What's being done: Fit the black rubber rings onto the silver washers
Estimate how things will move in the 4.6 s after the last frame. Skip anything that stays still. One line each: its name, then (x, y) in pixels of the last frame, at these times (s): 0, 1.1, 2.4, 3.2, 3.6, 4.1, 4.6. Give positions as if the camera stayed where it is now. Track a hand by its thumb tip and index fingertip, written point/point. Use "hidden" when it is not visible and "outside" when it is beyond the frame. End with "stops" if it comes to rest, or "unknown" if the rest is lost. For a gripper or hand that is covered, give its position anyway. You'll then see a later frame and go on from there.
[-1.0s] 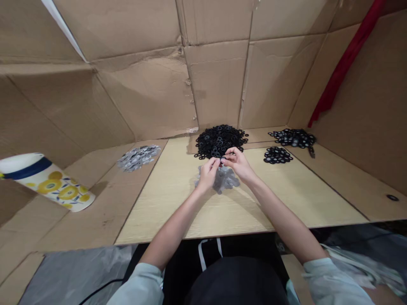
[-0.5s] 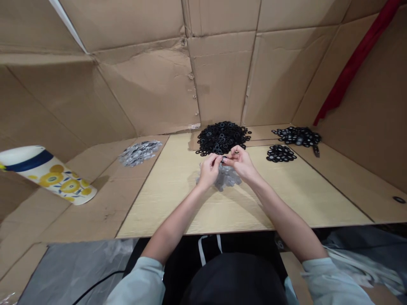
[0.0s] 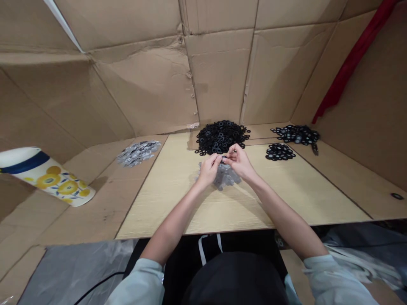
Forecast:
right hand: (222, 159)/(230, 154) (221, 160)/(227, 153) (223, 155)/(232, 152) (220, 158)/(219, 158) (220, 157)/(222, 159) (219, 158)/(222, 160) (221, 155)/(220, 156)

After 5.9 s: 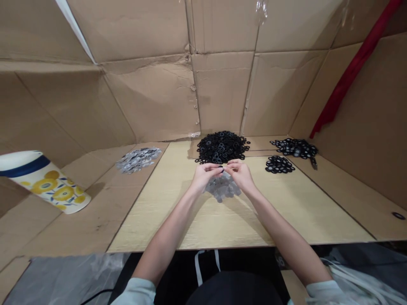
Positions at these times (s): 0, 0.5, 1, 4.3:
black rubber ring with washer: (222, 169) (220, 166) (220, 166) (232, 165)
left hand: (223, 170)/(220, 167) (221, 165)/(218, 164) (221, 166)/(219, 164) (227, 156)/(230, 156)

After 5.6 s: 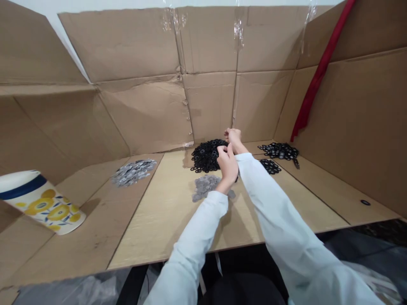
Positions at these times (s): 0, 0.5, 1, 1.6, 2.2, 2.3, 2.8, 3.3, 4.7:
stack of black rubber rings: (234, 178) (234, 178) (234, 178) (234, 178) (234, 178) (234, 178) (234, 178) (234, 178) (258, 163)
left hand: (235, 147)/(235, 154) (204, 168)/(205, 167) (208, 167)/(207, 167) (205, 166)/(203, 165) (207, 166)/(207, 161) (208, 165)/(208, 160) (209, 168)/(210, 164) (209, 165)/(205, 159) (203, 169)/(201, 167)
right hand: (227, 128)/(223, 132) (220, 165)/(222, 171) (221, 170)/(221, 174) (236, 161)/(235, 166) (230, 167)/(228, 170) (230, 168)/(227, 168) (227, 175)/(221, 172) (227, 175)/(222, 173) (258, 163)/(257, 162)

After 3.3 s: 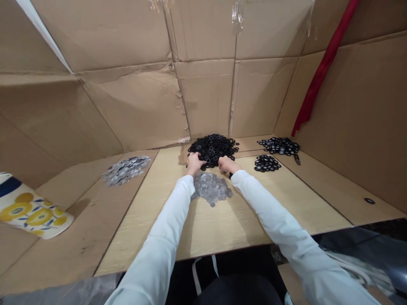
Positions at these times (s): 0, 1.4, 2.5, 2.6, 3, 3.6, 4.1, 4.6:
stack of black rubber rings: (230, 175) (257, 159) hidden hidden hidden hidden hidden hidden
left hand: (206, 161)/(201, 156) (198, 167)/(196, 165) (200, 173)/(199, 169) (202, 173)/(200, 169) (205, 174)/(204, 170) (207, 174)/(205, 171) (204, 170)/(202, 168) (206, 173)/(205, 170)
right hand: (224, 172)/(219, 169) (257, 159)/(256, 158) (206, 177)/(205, 179) (208, 177)/(205, 178) (207, 170)/(210, 171) (207, 173)/(212, 172) (206, 172)/(210, 173) (206, 178)/(208, 178)

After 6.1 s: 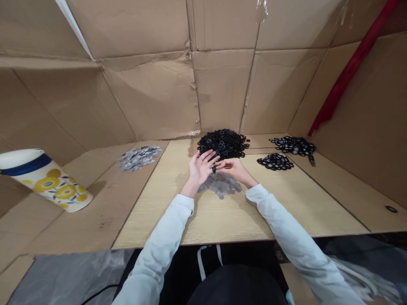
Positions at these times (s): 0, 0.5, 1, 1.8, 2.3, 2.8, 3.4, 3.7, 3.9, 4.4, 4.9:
black rubber ring: (214, 169) (220, 161) stops
left hand: (200, 152)/(212, 151) (220, 161)/(222, 164) (220, 163)/(221, 165) (222, 166)/(221, 167) (222, 164)/(220, 172) (219, 161)/(220, 169) stops
right hand: (216, 173)/(218, 171) (221, 166)/(220, 167) (221, 163)/(219, 163) (220, 164)/(222, 165) (221, 165)/(224, 158) (220, 162)/(225, 156) (223, 165)/(221, 158) (220, 162)/(223, 156) (220, 162)/(224, 156) stops

